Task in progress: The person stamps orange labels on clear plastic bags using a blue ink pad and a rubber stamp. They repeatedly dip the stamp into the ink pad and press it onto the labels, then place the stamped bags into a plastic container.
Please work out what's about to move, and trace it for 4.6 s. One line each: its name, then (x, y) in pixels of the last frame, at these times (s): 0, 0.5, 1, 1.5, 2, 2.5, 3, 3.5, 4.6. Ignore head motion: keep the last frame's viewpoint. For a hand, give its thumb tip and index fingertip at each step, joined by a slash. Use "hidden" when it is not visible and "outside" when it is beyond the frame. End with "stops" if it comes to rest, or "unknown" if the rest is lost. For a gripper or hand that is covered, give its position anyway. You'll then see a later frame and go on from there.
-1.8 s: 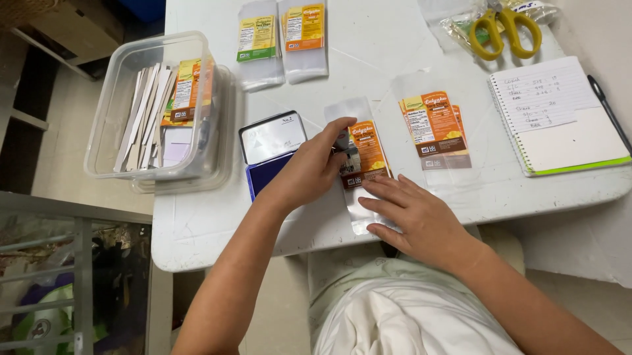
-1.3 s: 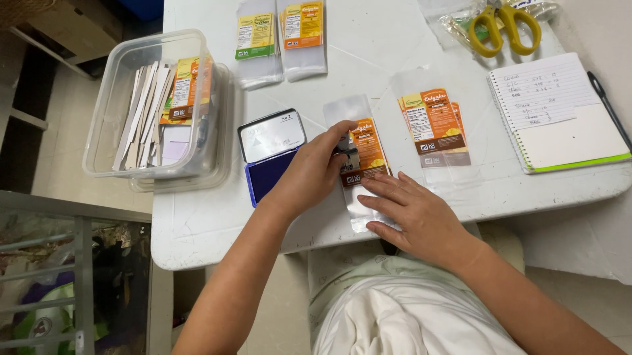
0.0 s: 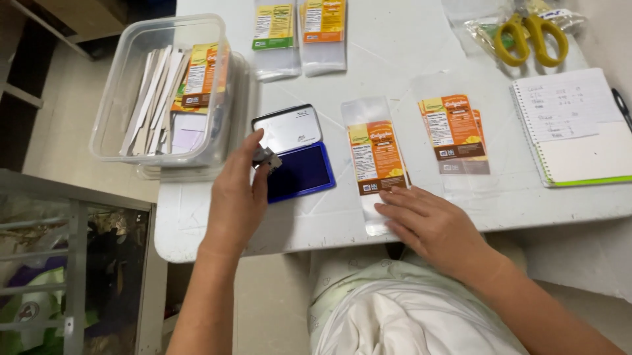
small grey rubber stamp: (266, 158) (268, 163) (275, 168) (270, 164) (362, 148) (367, 150) (370, 161) (337, 135) (277, 167)
clear bag with orange label: (376, 166) (474, 108) (460, 139) (460, 139) (460, 139) (460, 139) (460, 139) (460, 139) hidden
clear bag with orange label: hidden (377, 165) (377, 165) (377, 165) (377, 165) (377, 165) (377, 165) (377, 165) (464, 127)
left hand: (263, 167)/(259, 131) (264, 175)/(265, 142) (270, 179)/(272, 148) (270, 170)/(265, 136) (357, 155)/(373, 117) (360, 157)/(377, 121) (365, 168)/(385, 139) (335, 144)/(332, 106) (270, 174)/(272, 144)
right hand: (389, 222)/(378, 207) (524, 140)/(521, 124) (447, 207)/(447, 175) (371, 228)/(365, 203) (370, 232)/(368, 204) (370, 231)/(369, 204) (368, 234)/(369, 204) (372, 233)/(370, 205) (482, 174)/(464, 154)

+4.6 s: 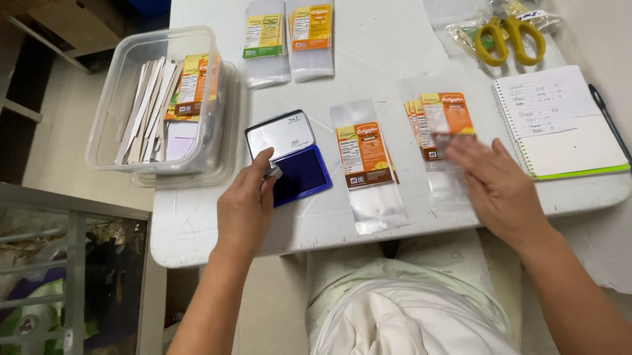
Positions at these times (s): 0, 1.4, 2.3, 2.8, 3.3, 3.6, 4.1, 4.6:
small grey rubber stamp: (273, 172) (359, 155) (277, 138) (268, 171) (271, 173) (269, 173) (331, 157) (355, 153)
clear bag with orange label: (449, 128) (468, 124) stops
clear bag with orange label: (366, 166) (366, 166) (366, 166) (370, 163) (437, 138) stops
left hand: (266, 178)/(267, 150) (353, 160)/(371, 126) (275, 148)/(265, 110) (265, 179)/(261, 148) (264, 181)/(265, 152) (266, 181)/(264, 153) (325, 163)/(327, 122) (347, 161)/(360, 123)
right hand: (470, 173)/(451, 154) (365, 231)/(364, 199) (368, 236)/(364, 201) (405, 193)/(385, 180) (477, 185)/(458, 174) (443, 202)/(440, 180) (369, 223)/(364, 201) (369, 223)/(365, 201)

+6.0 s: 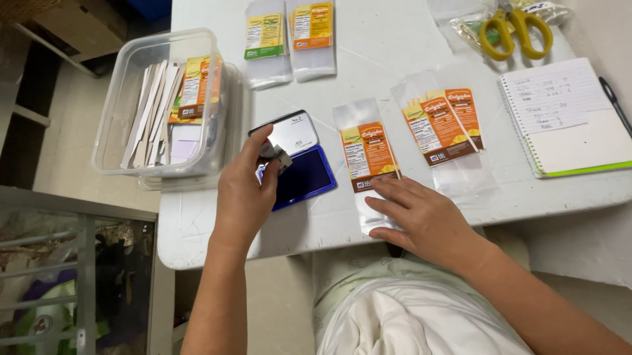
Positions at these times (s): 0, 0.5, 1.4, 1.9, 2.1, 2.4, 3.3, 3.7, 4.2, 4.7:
small grey rubber stamp: (275, 155) (276, 169) (277, 169) (355, 152) (355, 152) (361, 158) (285, 141) (275, 166) stops
clear bag with orange label: (370, 166) (386, 141) (446, 138) (446, 138) (446, 138) (446, 138) (446, 138) (446, 138) hidden hidden
clear bag with orange label: hidden (372, 167) (372, 167) (372, 167) (372, 167) (372, 167) (372, 167) (367, 167) (442, 129) (449, 137)
left hand: (274, 164)/(269, 128) (271, 180)/(270, 150) (277, 175)/(273, 143) (349, 160)/(361, 119) (349, 160)/(362, 121) (357, 164)/(372, 129) (285, 150)/(279, 111) (273, 175)/(269, 144) (270, 176)/(270, 147) (273, 171)/(267, 140)
right hand: (370, 232)/(367, 202) (438, 171)/(420, 154) (380, 218)/(374, 197) (368, 221)/(362, 198) (368, 221)/(362, 198) (367, 220)/(362, 197) (364, 234)/(363, 199) (380, 219)/(369, 205) (503, 152)/(495, 125) (405, 204)/(400, 187)

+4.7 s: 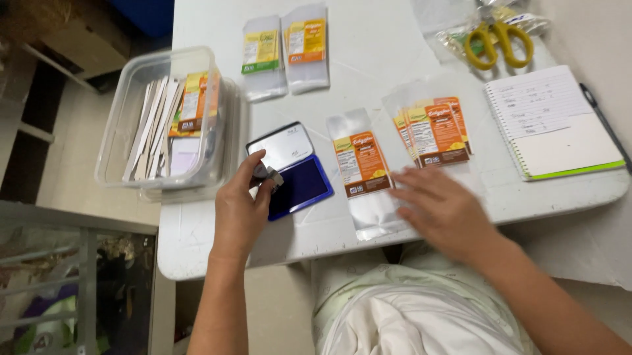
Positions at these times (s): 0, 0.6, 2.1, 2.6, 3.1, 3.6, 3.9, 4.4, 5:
small grey rubber stamp: (269, 176) (348, 161) (262, 162) (269, 180) (267, 179) (344, 165) (346, 164) (352, 173) (303, 152)
clear bag with orange label: (363, 174) (363, 174) (363, 174) (425, 128) (438, 141) stops
left hand: (269, 181)/(263, 151) (342, 166)/(350, 131) (261, 171)/(248, 135) (267, 190)/(263, 161) (266, 186)/(259, 154) (341, 173)/(346, 134) (344, 171)/(350, 132) (348, 182)/(358, 151) (307, 164)/(295, 129)
right hand: (397, 209)/(392, 193) (360, 232)/(354, 205) (365, 243)/(359, 211) (463, 157)/(455, 136) (408, 208)/(403, 187) (362, 235)/(356, 210) (362, 235)/(356, 211) (363, 242)/(358, 212) (367, 233)/(359, 212)

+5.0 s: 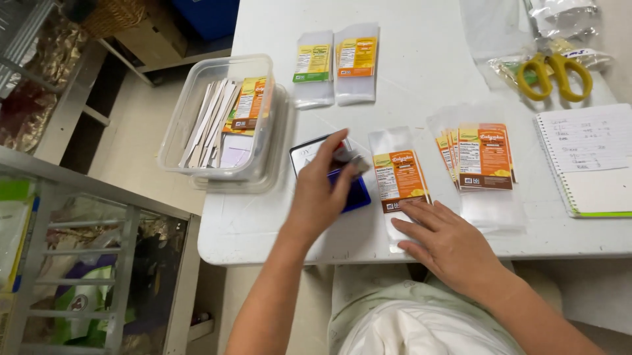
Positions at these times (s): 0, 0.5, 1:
small grey rubber stamp: (352, 159) (308, 186) (313, 190)
clear bag with orange label: (401, 189) (434, 158) (477, 170)
left hand: (353, 171)/(348, 136) (306, 193)/(305, 166) (308, 197)/(308, 169)
right hand: (402, 244)/(396, 223) (488, 194)/(479, 179) (477, 232)/(477, 198)

